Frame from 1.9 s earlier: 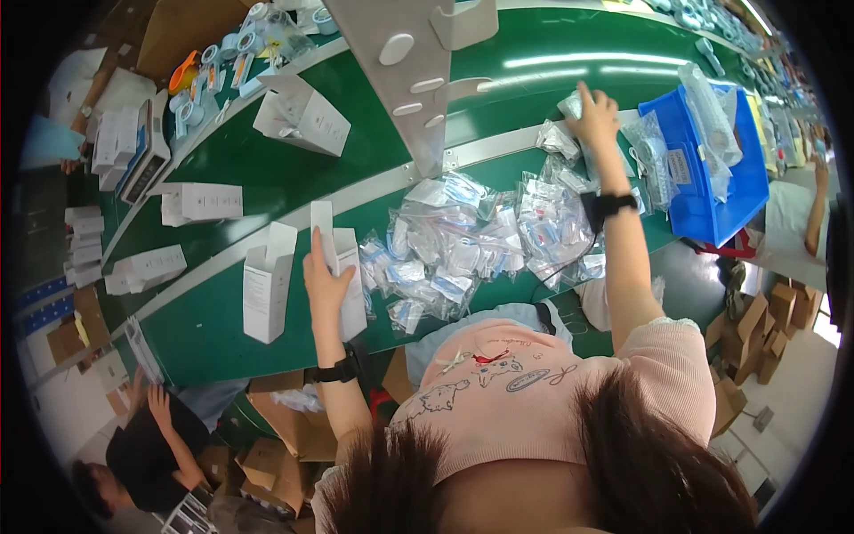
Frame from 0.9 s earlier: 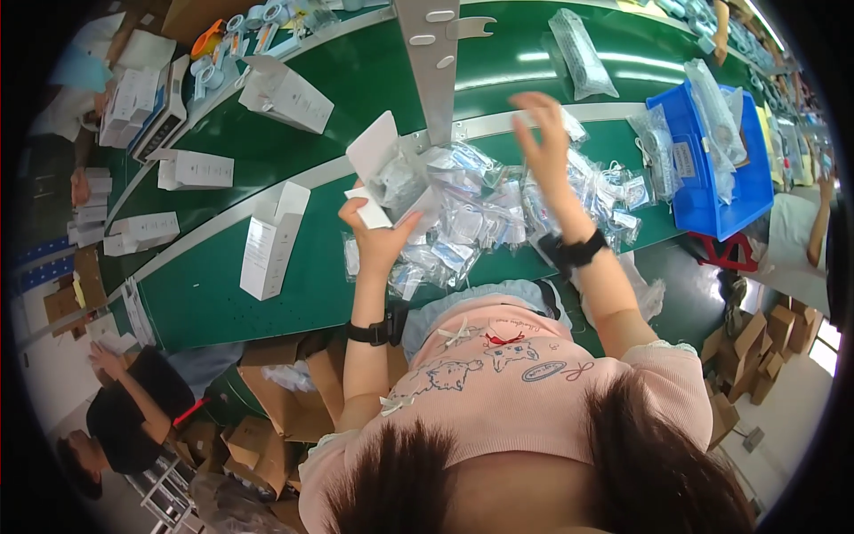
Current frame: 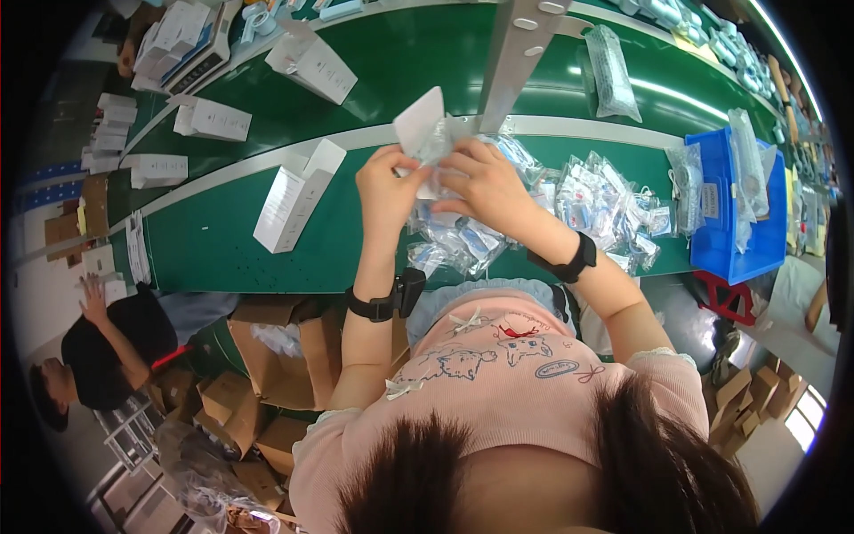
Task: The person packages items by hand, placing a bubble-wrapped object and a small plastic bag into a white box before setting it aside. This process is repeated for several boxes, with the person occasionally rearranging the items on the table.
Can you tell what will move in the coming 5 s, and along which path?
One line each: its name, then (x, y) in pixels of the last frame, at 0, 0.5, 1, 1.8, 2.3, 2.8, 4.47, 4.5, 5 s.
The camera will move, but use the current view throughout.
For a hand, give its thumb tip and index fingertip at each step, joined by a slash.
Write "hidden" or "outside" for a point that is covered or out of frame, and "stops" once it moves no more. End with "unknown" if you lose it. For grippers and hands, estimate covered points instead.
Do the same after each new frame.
white box: (431, 150) (402, 132) (276, 90) stops
white box: (296, 198) (296, 198) (351, 203) (462, 137) (429, 160) (397, 146) (391, 43) stops
white box: hidden hidden hidden (372, 175) (372, 175) (372, 175) (352, 178) (353, 173) (457, 162)
bubble-wrapped item: (435, 144) (407, 136) (389, 53) hidden hidden hidden hidden hidden hidden
bubble-wrapped item: (611, 73) (611, 73) (610, 99) (607, 134) (440, 166) (413, 165) (378, 49) (378, 49) hidden
bubble-wrapped item: hidden hidden hidden (630, 47) (630, 47) hidden hidden hidden (583, 117)
small plastic bag: (447, 144) (435, 102) (427, 72) (398, 93) (398, 93) (391, 102) hidden hidden hidden
left hand: (423, 171)/(412, 170) (324, 161)/(289, 132) (357, 208)/(333, 189) (478, 192)/(433, 149) (467, 200)/(412, 173) (432, 197)/(392, 170) (353, 178)/(316, 148) (354, 179)/(315, 146) (471, 197)/(421, 150)
right hand: (449, 202)/(448, 182) (426, 179)/(429, 103) (415, 139)/(422, 77) (635, 128)/(628, 105) (463, 170)/(455, 145) (404, 107)/(396, 92) (511, 135)/(508, 120) (545, 128)/(542, 130) (590, 72)/(600, 53)

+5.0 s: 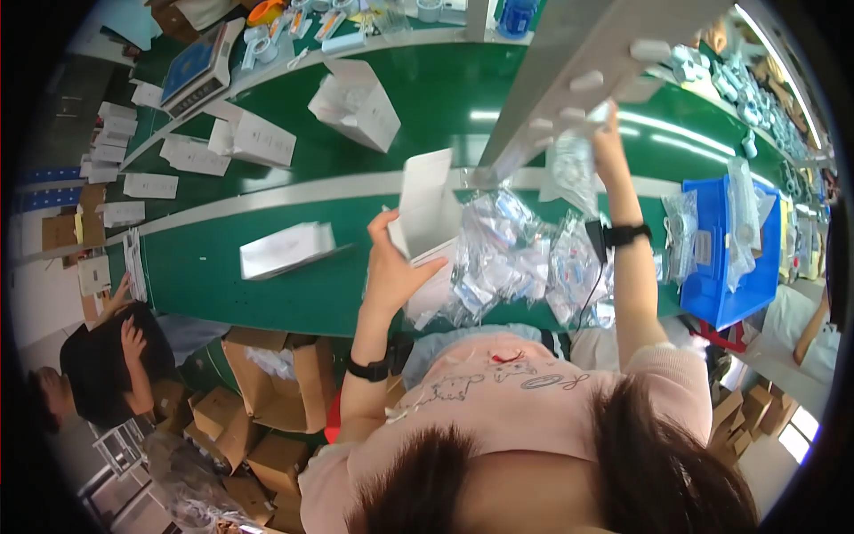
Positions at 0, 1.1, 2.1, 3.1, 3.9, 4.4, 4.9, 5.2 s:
white box: (430, 227) (457, 231) (474, 224) (412, 132) stops
white box: (287, 250) (287, 250) (287, 250) (408, 228) (538, 243) (554, 232) (568, 240) (569, 239)
bubble-wrapped item: (574, 167) (458, 234) (476, 230) (382, 119) hidden hidden hidden hidden
bubble-wrapped item: hidden (650, 164) (650, 164) hidden (620, 249) (562, 238) stops
small plastic bag: hidden (520, 199) (475, 233) hidden hidden hidden hidden hidden
small plastic bag: hidden hidden hidden hidden hidden (614, 223) (620, 216) (537, 226)
left hand: (444, 262)/(394, 211) (459, 249)/(433, 218) (450, 229)/(439, 202) (406, 258)/(384, 207) (533, 262)/(499, 226) (535, 248)/(501, 221) (520, 230)/(512, 223) (521, 221)/(512, 221)
right hand: (584, 118)/(596, 95) (519, 201)/(520, 188) (479, 255)/(495, 184) (580, 87)/(599, 76) (577, 218)/(612, 196) (618, 231)/(623, 217) (633, 213)/(640, 198) (555, 240)/(544, 233)

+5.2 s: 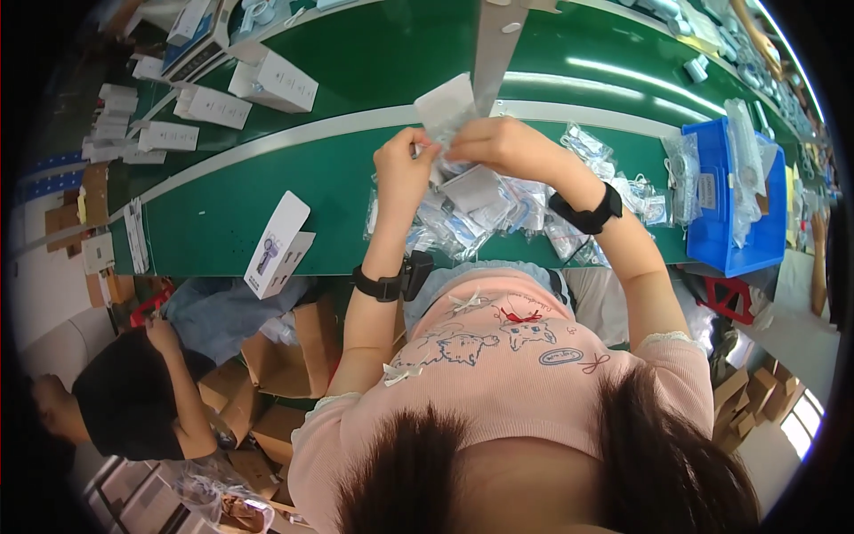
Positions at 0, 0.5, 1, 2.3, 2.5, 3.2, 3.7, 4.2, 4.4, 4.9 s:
white box: (460, 154) (422, 87) (288, 61) stops
white box: (279, 246) (279, 246) (336, 215) (513, 154) (514, 150) (540, 142) (542, 130) (513, 133) (522, 140) (520, 137)
bubble-wrapped item: (450, 147) (419, 95) hidden hidden hidden hidden hidden hidden hidden hidden
bubble-wrapped item: hidden hidden (630, 59) (589, 119) (565, 109) (527, 127) (534, 111) (513, 119) (521, 122) (521, 128)
small plastic bag: (451, 151) (423, 111) hidden hidden hidden hidden hidden hidden hidden hidden
small plastic bag: hidden hidden hidden hidden hidden (578, 134) (549, 119) (512, 132) (521, 145) (520, 148)
left hand: (434, 148)/(422, 148) (317, 218)/(288, 175) (347, 207)/(348, 171) (507, 196)/(471, 140) (522, 184)/(478, 137) (524, 147)/(495, 108) (512, 135)/(501, 128) stops
right hand: (477, 167)/(460, 158) (419, 141)/(466, 58) (373, 83)/(403, 35) (605, 98)/(624, 79) (551, 112)/(604, 97) (582, 137)/(588, 118) (568, 136)/(582, 112) (530, 175)/(522, 164) (531, 166)/(529, 151) (539, 157)/(539, 138)

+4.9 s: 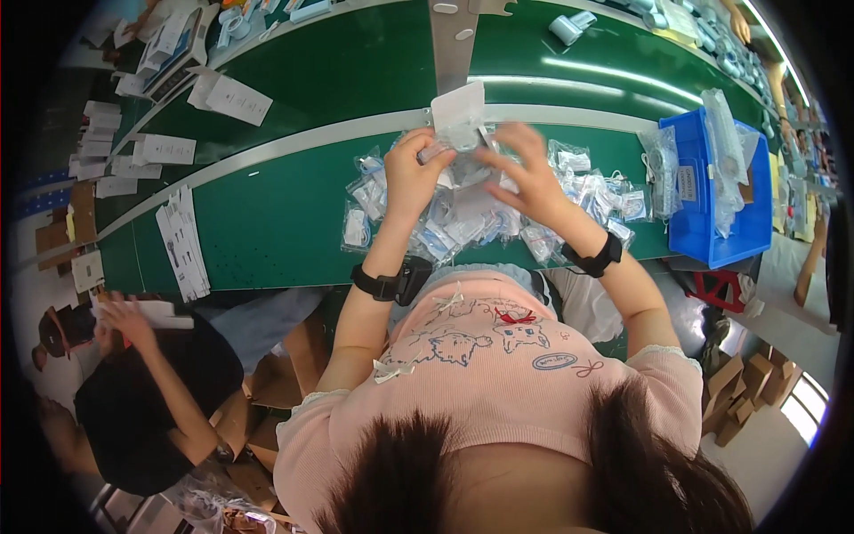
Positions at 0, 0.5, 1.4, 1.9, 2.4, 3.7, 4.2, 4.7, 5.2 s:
white box: (463, 154) (321, 65) (274, 70) stops
white box: hidden hidden hidden hidden (217, 198) (407, 185) (479, 140) (475, 161) (471, 154)
bubble-wrapped item: (463, 144) (317, 74) hidden hidden hidden hidden hidden hidden hidden
bubble-wrapped item: hidden hidden hidden (643, 103) (643, 103) (524, 148) (505, 119) (473, 167) (472, 160)
small plastic bag: (467, 164) (320, 83) hidden hidden hidden hidden hidden hidden hidden
small plastic bag: hidden hidden hidden hidden hidden hidden hidden (595, 138) (537, 136)
pile of small plastic bags: (494, 211) (494, 211) (531, 191) (562, 183) (561, 178) (594, 172) stops
left hand: (455, 154)/(440, 147) (292, 79)/(286, 81) (485, 201)/(474, 166) (505, 171)/(491, 137) (520, 174)/(510, 148) (409, 198)/(390, 155) (488, 179)/(447, 147) (477, 200)/(446, 166) (457, 169)/(448, 165)
right hand: (487, 172)/(485, 152) (540, 138)/(530, 129) (586, 209)/(612, 192) (618, 206)/(633, 183) (610, 153)/(621, 127) (576, 121)/(555, 102) (506, 127)/(524, 95) (595, 131)/(603, 119) (563, 148)/(570, 142)

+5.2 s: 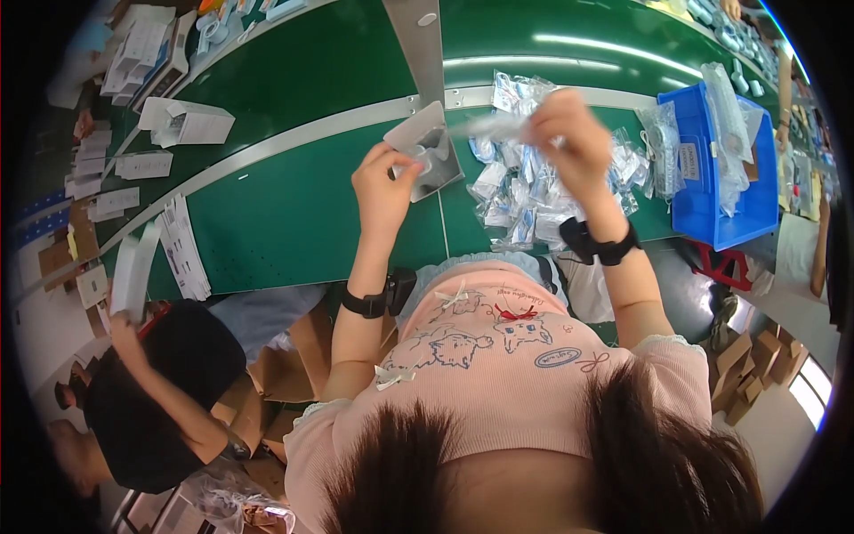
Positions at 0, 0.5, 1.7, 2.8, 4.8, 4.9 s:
white box: (427, 154) (432, 144) (238, 85) stops
white box: hidden hidden (381, 168) (422, 118) (422, 151) (420, 152)
bubble-wrapped item: (662, 150) (662, 150) (662, 150) (558, 142) (429, 139) (429, 139)
small plastic bag: (494, 128) (447, 157) hidden hidden hidden hidden
left hand: (417, 169)/(407, 166) (423, 155)/(413, 155) (381, 220)/(355, 173) (438, 167)/(392, 137) (411, 158)/(403, 151) (411, 158)/(403, 151)
right hand: (529, 138)/(534, 132) (474, 174)/(459, 129) (395, 179)/(382, 135) (630, 168)/(615, 130) (461, 178)/(447, 162) (453, 185)/(437, 172)

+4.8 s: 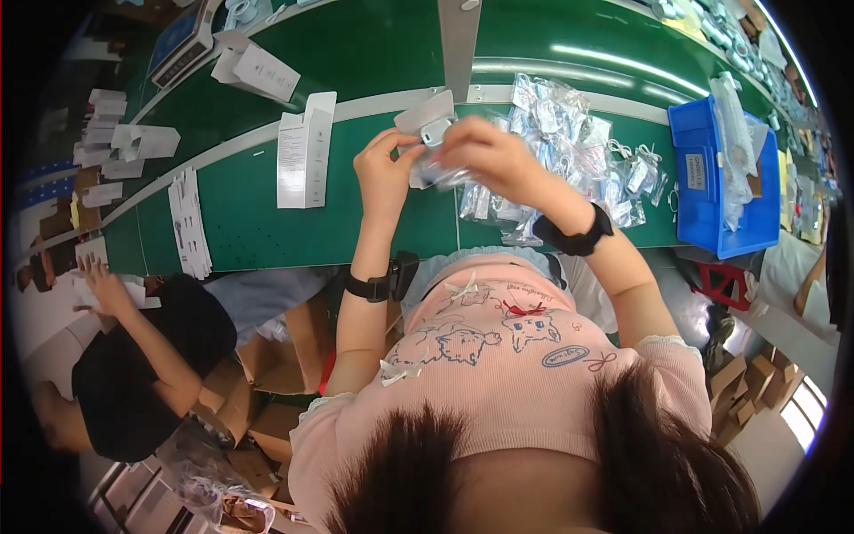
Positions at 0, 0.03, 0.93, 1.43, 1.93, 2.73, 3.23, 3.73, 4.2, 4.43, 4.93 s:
white box: (430, 133) (429, 134) (356, 76) (269, 82) stops
white box: (306, 154) (306, 154) (339, 169) (396, 186) (434, 130) (458, 111) (437, 120) (424, 128) (422, 108) (442, 121) (518, 117)
bubble-wrapped item: (435, 132) (435, 133) (377, 57) hidden hidden hidden hidden hidden hidden hidden hidden
bubble-wrapped item: (733, 127) (733, 127) (733, 127) (733, 127) (738, 117) (469, 112) (451, 120) hidden hidden hidden (529, 118)
small plastic bag: hidden hidden hidden hidden hidden hidden (561, 92) (436, 136) (432, 126) (450, 127) hidden
left hand: (416, 149)/(408, 141) (417, 149)/(409, 141) (346, 174)/(309, 160) (388, 178)/(362, 148) (444, 167)/(409, 116) (476, 148)/(432, 132) (444, 146)/(433, 137) (421, 134)/(415, 134) (420, 122)/(414, 124) (435, 124)/(429, 129) (425, 113)/(398, 98)
right hand: (466, 167)/(454, 149) (457, 175)/(443, 160) (372, 89)/(406, 40) (559, 143)/(545, 124) (743, 92)/(760, 88) (527, 114)/(532, 86) (568, 104)/(575, 98) (465, 151)/(451, 141) (457, 157)/(445, 145) (457, 175)/(444, 157) (538, 153)/(549, 92)

